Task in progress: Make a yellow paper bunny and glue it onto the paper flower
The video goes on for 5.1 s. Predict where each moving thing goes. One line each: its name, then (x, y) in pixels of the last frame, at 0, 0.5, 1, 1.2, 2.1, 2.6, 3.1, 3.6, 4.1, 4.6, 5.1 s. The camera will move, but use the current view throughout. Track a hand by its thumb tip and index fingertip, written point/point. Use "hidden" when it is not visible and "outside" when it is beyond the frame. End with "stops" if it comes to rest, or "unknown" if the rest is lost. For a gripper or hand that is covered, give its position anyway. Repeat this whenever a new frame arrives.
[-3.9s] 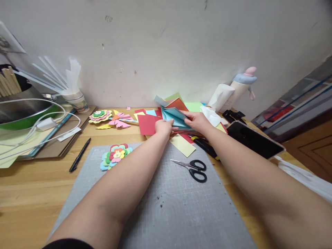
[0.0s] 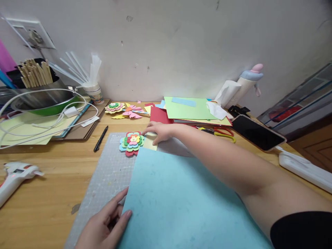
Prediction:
large light blue paper sheet: (182, 197) (182, 196) (180, 194) (179, 193) (173, 192) (177, 193) (182, 194) (172, 203) (167, 189) stops
small pale yellow paper rectangle: (150, 142) (156, 143) (158, 114) (158, 114) (161, 114) stops
layered paper flower with blue and red petals: (132, 142) (132, 142) (132, 142) (132, 142) (132, 142) (132, 142) (132, 142) (134, 137) (128, 131) stops
black-handled scissors: (214, 155) (214, 155) (214, 155) (214, 155) (214, 155) (214, 155) (214, 155) (214, 155) (212, 153) (239, 162) (245, 165)
right hand: (155, 144)/(143, 135) (158, 144)/(151, 140) (159, 116)/(160, 113) (155, 122)/(160, 116) (148, 113)/(149, 109) (172, 188)/(163, 158) (224, 234)/(201, 214) (210, 235)/(186, 227) (209, 164)/(206, 151) (230, 162)/(230, 154) (184, 149)/(192, 151)

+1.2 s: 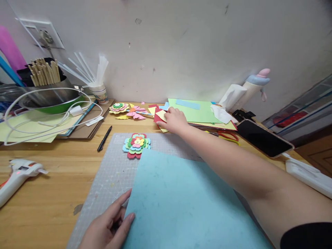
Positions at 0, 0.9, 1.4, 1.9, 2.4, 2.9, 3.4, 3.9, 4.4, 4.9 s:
large light blue paper sheet: (183, 197) (177, 196) (182, 197) (188, 199) (175, 208) (170, 192) (169, 192) (171, 193) stops
layered paper flower with blue and red petals: (136, 145) (136, 145) (136, 145) (136, 145) (138, 138) (132, 132) stops
black-handled scissors: (219, 160) (219, 160) (219, 160) (219, 160) (219, 160) (216, 158) (244, 168) (252, 170) stops
right hand: (159, 123)/(164, 118) (152, 115)/(153, 110) (176, 192)/(167, 160) (230, 243)/(206, 220) (215, 243)/(190, 233) (214, 169)/(210, 155) (235, 168)/(235, 158) (188, 152)/(196, 154) (187, 151)/(197, 156) (198, 151)/(199, 151)

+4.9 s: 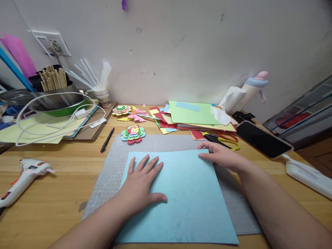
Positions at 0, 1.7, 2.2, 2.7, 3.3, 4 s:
large light blue paper sheet: (173, 192) (165, 180) (165, 181) (170, 185) (172, 193) (178, 184)
thin wooden stick: hidden hidden hidden (134, 114) (160, 167) (192, 215)
right hand: (197, 152)/(198, 152) (194, 147)/(192, 145) (194, 146)/(192, 145) (195, 146)/(192, 144) (171, 138)/(168, 131) (216, 231)/(201, 221)

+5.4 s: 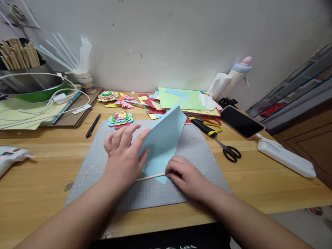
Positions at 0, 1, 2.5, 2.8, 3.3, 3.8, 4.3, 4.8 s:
large light blue paper sheet: (161, 142) (152, 137) stops
thin wooden stick: (158, 176) (162, 172) (158, 169) (158, 169) (159, 171) (158, 169) stops
left hand: (146, 146)/(149, 131) (155, 173)/(154, 174) (153, 169)/(155, 173) (154, 171)/(155, 174) (155, 171)/(155, 174) (151, 168)/(155, 170) (156, 180)/(151, 179) (156, 174)/(151, 179)
right hand: (170, 173)/(168, 177) (176, 190)/(170, 191) (193, 161)/(191, 159) (191, 162)/(190, 159) (189, 164)/(190, 161) (188, 164)/(189, 160) (188, 164)/(189, 160) (184, 165)/(184, 163)

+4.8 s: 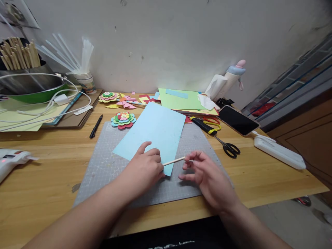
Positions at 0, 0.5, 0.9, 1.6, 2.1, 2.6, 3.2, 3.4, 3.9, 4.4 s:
thin wooden stick: (166, 164) (168, 172) (169, 173) (166, 175) (168, 174) (168, 174) (169, 174) (169, 174) (172, 172) (173, 172)
left hand: (163, 171)/(159, 176) (162, 172)/(161, 171) (164, 171)/(161, 178) (157, 175)/(154, 181) (161, 175)/(160, 180) (161, 173)/(161, 180) (162, 174)/(161, 180) (161, 174)/(160, 181) (159, 175)/(161, 181) (163, 175)/(162, 180)
right hand: (191, 161)/(191, 159) (181, 168)/(177, 173) (181, 176)/(174, 170) (168, 174)/(172, 179) (168, 173)/(169, 177) (167, 173)/(170, 176) (167, 174)/(169, 176) (167, 173)/(169, 176) (176, 188)/(170, 184) (183, 195)/(167, 180)

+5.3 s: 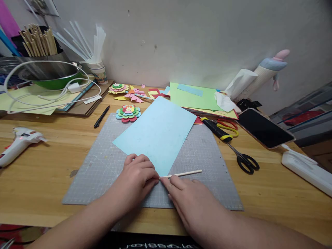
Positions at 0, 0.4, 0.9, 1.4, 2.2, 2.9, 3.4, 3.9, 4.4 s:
left hand: (158, 176)/(157, 183) (157, 178)/(155, 183) (156, 177)/(156, 183) (157, 176)/(156, 183) (153, 180)/(151, 182) (154, 178)/(151, 182) (154, 182)/(148, 181) (150, 170)/(147, 167) (134, 132)/(126, 127)
right hand: (173, 196)/(161, 182) (164, 177)/(165, 183) (167, 179)/(164, 181) (166, 182)/(164, 183) (164, 185)/(163, 185) (162, 177)/(166, 182) (163, 182)/(161, 179) (165, 181)/(162, 181) (166, 179)/(163, 184)

